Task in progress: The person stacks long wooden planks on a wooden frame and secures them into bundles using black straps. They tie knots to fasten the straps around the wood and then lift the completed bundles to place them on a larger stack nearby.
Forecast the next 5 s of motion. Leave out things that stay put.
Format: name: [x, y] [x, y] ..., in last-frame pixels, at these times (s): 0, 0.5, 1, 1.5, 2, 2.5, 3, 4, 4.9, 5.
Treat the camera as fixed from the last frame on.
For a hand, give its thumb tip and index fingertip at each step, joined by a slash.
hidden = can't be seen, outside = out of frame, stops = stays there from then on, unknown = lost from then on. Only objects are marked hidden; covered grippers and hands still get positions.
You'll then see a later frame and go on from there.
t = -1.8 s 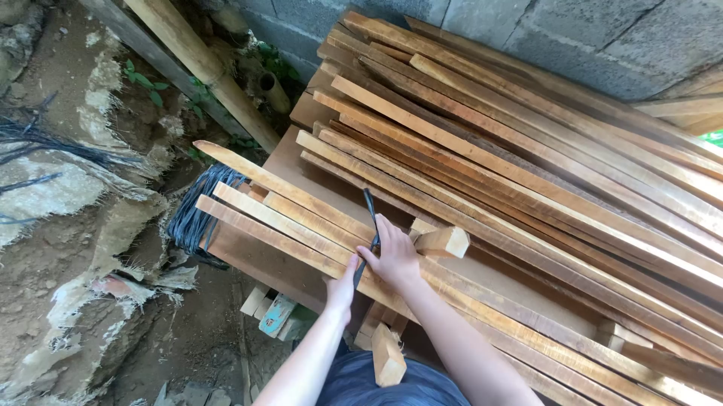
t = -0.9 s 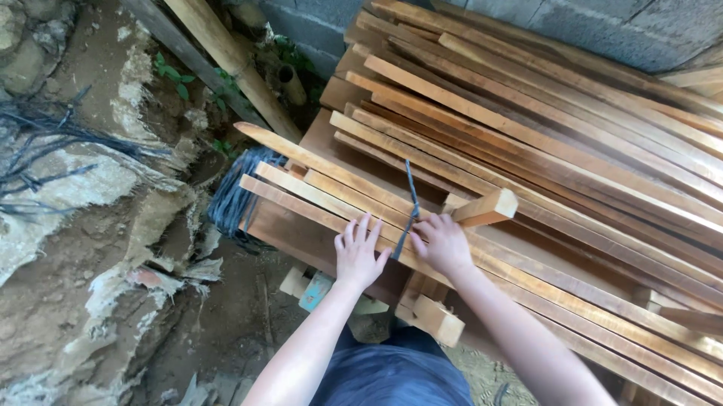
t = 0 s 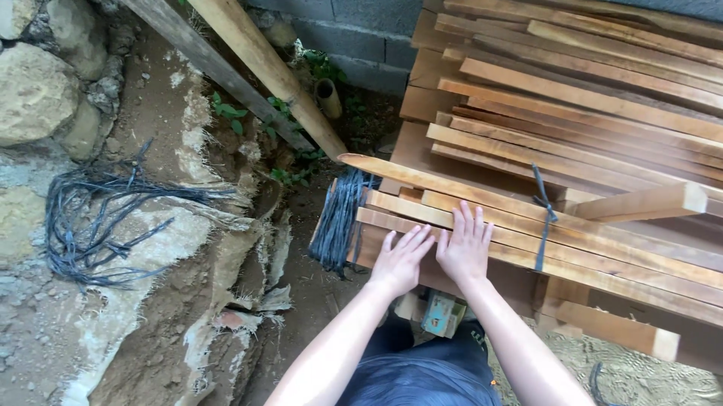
black plastic strap: hidden hidden [332, 242] [450, 257] [656, 262] [655, 278] [657, 281] outside outside outside
bundle of long wooden planks: [638, 268] [638, 268] [638, 268] [638, 268] [638, 268] [638, 268] [638, 268] [638, 268] [631, 292] [635, 293]
left hand: [412, 261]/[430, 236] [350, 247]/[357, 235] [330, 252]/[333, 241] [413, 273]/[414, 254] [553, 278]/[530, 234] [548, 276]/[518, 231] [541, 272]/[510, 228] [692, 330]/outside outside outside
right hand: [443, 232]/[458, 209] [361, 259]/[365, 255] [342, 239]/[347, 240] [468, 260]/[461, 258] [671, 277]/[667, 271] [661, 289]/[668, 271] [663, 291]/[666, 272] outside outside outside

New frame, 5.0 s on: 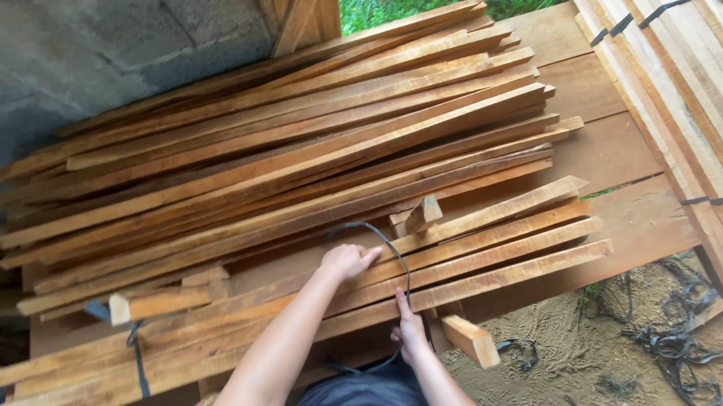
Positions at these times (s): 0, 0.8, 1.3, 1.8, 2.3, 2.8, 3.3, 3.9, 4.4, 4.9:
black plastic strap: [408, 276] [414, 280] [409, 280] [399, 281] [409, 274] [408, 272] [389, 290] [393, 354] [384, 333] [381, 321]
bundle of long wooden planks: [322, 298] [335, 305] [326, 304] [313, 310] [318, 309] [316, 307] [311, 311] stops
left hand: [380, 248]/[366, 257] [397, 252]/[377, 267] [390, 253]/[374, 263] [365, 344]/[350, 269] [360, 332]/[354, 263] [362, 330]/[355, 260] [360, 331]/[353, 263] [362, 328]/[355, 259] stops
right hand: [398, 292]/[393, 307] [405, 291]/[392, 305] [399, 289]/[388, 297] [389, 297]/[387, 294] [396, 284]/[387, 283] [396, 284]/[386, 291] [382, 267]/[387, 273] [406, 360]/[404, 353] [391, 338]/[387, 337] [387, 303]/[383, 298]

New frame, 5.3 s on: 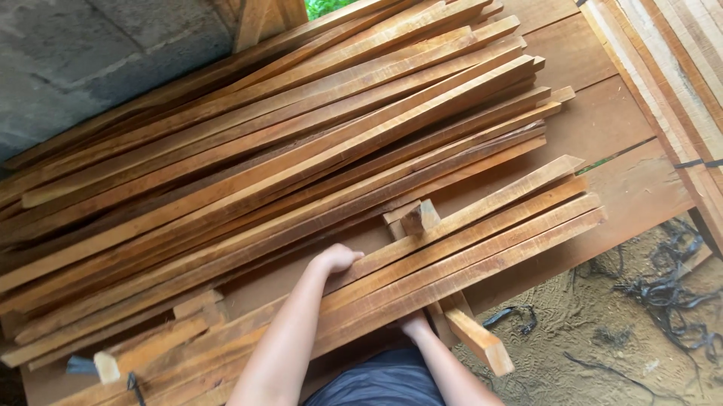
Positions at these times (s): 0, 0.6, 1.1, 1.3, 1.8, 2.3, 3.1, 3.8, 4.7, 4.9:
black plastic strap: [386, 276] [369, 232] [359, 227] [347, 229] [374, 233] [378, 240] [382, 246] [372, 232] [371, 239] [373, 240]
bundle of long wooden planks: [325, 312] [325, 312] [325, 312] [325, 312] [334, 316] [344, 314] [338, 310] stops
left hand: [363, 249]/[358, 251] [365, 239]/[369, 244] [359, 243]/[361, 250] [348, 243]/[356, 249] [369, 247]/[366, 253] [372, 250]/[371, 259] [370, 231]/[371, 238] [364, 238]/[371, 238] [375, 230]/[381, 244] [372, 231]/[378, 245]
right hand: [390, 308]/[399, 290] [399, 309]/[406, 294] [399, 316]/[396, 316] [407, 305]/[388, 308] [406, 289]/[398, 303] [410, 289]/[405, 299] [391, 259]/[390, 279] [368, 256]/[368, 249] [373, 255]/[369, 252] [377, 254]/[371, 248]

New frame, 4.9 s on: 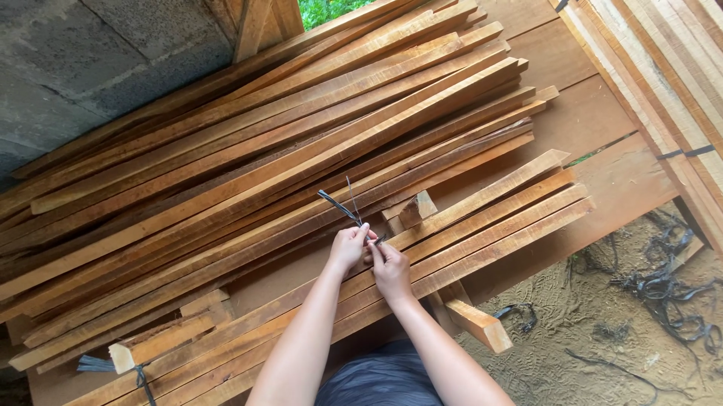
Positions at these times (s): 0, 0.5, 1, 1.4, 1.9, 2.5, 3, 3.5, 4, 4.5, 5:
black plastic strap: [368, 235] [382, 238] [375, 239] [375, 253] [366, 244] [370, 252] [373, 249] [373, 252] [377, 253] stops
left hand: [368, 226]/[374, 240] [374, 240]/[377, 239] [372, 242]/[375, 244] [371, 239]/[375, 244] [363, 227]/[371, 239] [356, 224]/[360, 230] [377, 240]/[380, 245] [366, 230]/[371, 237] [366, 231]/[374, 237] [377, 233]/[380, 249] [371, 233]/[376, 242]
right hand: [371, 246]/[366, 241] [376, 232]/[372, 236] [379, 250]/[373, 236] [379, 255]/[377, 253] [371, 248]/[368, 244] [377, 269]/[375, 267] [376, 268]/[376, 264] [380, 266]/[378, 263] [382, 277]/[380, 272] [381, 269]/[380, 268] [385, 281]/[383, 275]

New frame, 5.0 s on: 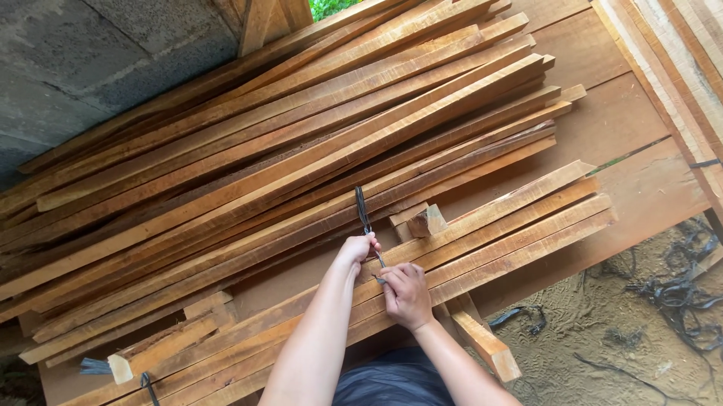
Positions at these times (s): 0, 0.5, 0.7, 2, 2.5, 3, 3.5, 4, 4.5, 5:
black plastic strap: [378, 256] [379, 253] [378, 251] [381, 258] [381, 246] [377, 237] [383, 252] stops
left hand: [372, 231]/[377, 241] [376, 226]/[383, 236] [382, 256]/[386, 251] [372, 227]/[377, 235] [365, 225]/[374, 233] [369, 214]/[378, 224] [374, 247]/[380, 245] [375, 243]/[381, 238] [375, 243]/[379, 244] [377, 242]/[380, 245]
right hand: [384, 284]/[382, 278] [383, 282]/[381, 276] [382, 280]/[382, 275] [383, 279]/[383, 275] [378, 236]/[385, 236] [375, 241]/[376, 245] [373, 237]/[373, 241] [378, 234]/[379, 243] [372, 235]/[377, 242] [380, 248]/[378, 238]

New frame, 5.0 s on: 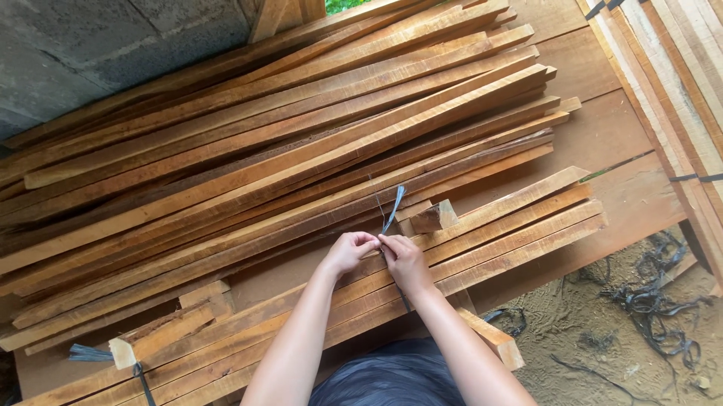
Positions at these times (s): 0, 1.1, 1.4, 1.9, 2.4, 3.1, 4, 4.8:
black plastic strap: [383, 248] [390, 259] [392, 262] [390, 264] [391, 259] stops
left hand: [377, 240]/[379, 242] [381, 243]/[383, 246] [381, 243]/[384, 246] [378, 245]/[378, 247] [380, 242]/[379, 246] [385, 242]/[382, 247] [387, 241]/[388, 243] [391, 246]/[390, 244]
right hand: [383, 245]/[381, 236] [380, 251]/[389, 249] [387, 249]/[392, 250] [397, 274]/[404, 279] [399, 270]/[405, 276] [382, 233]/[386, 233] [383, 225]/[384, 229] [378, 216]/[381, 225]

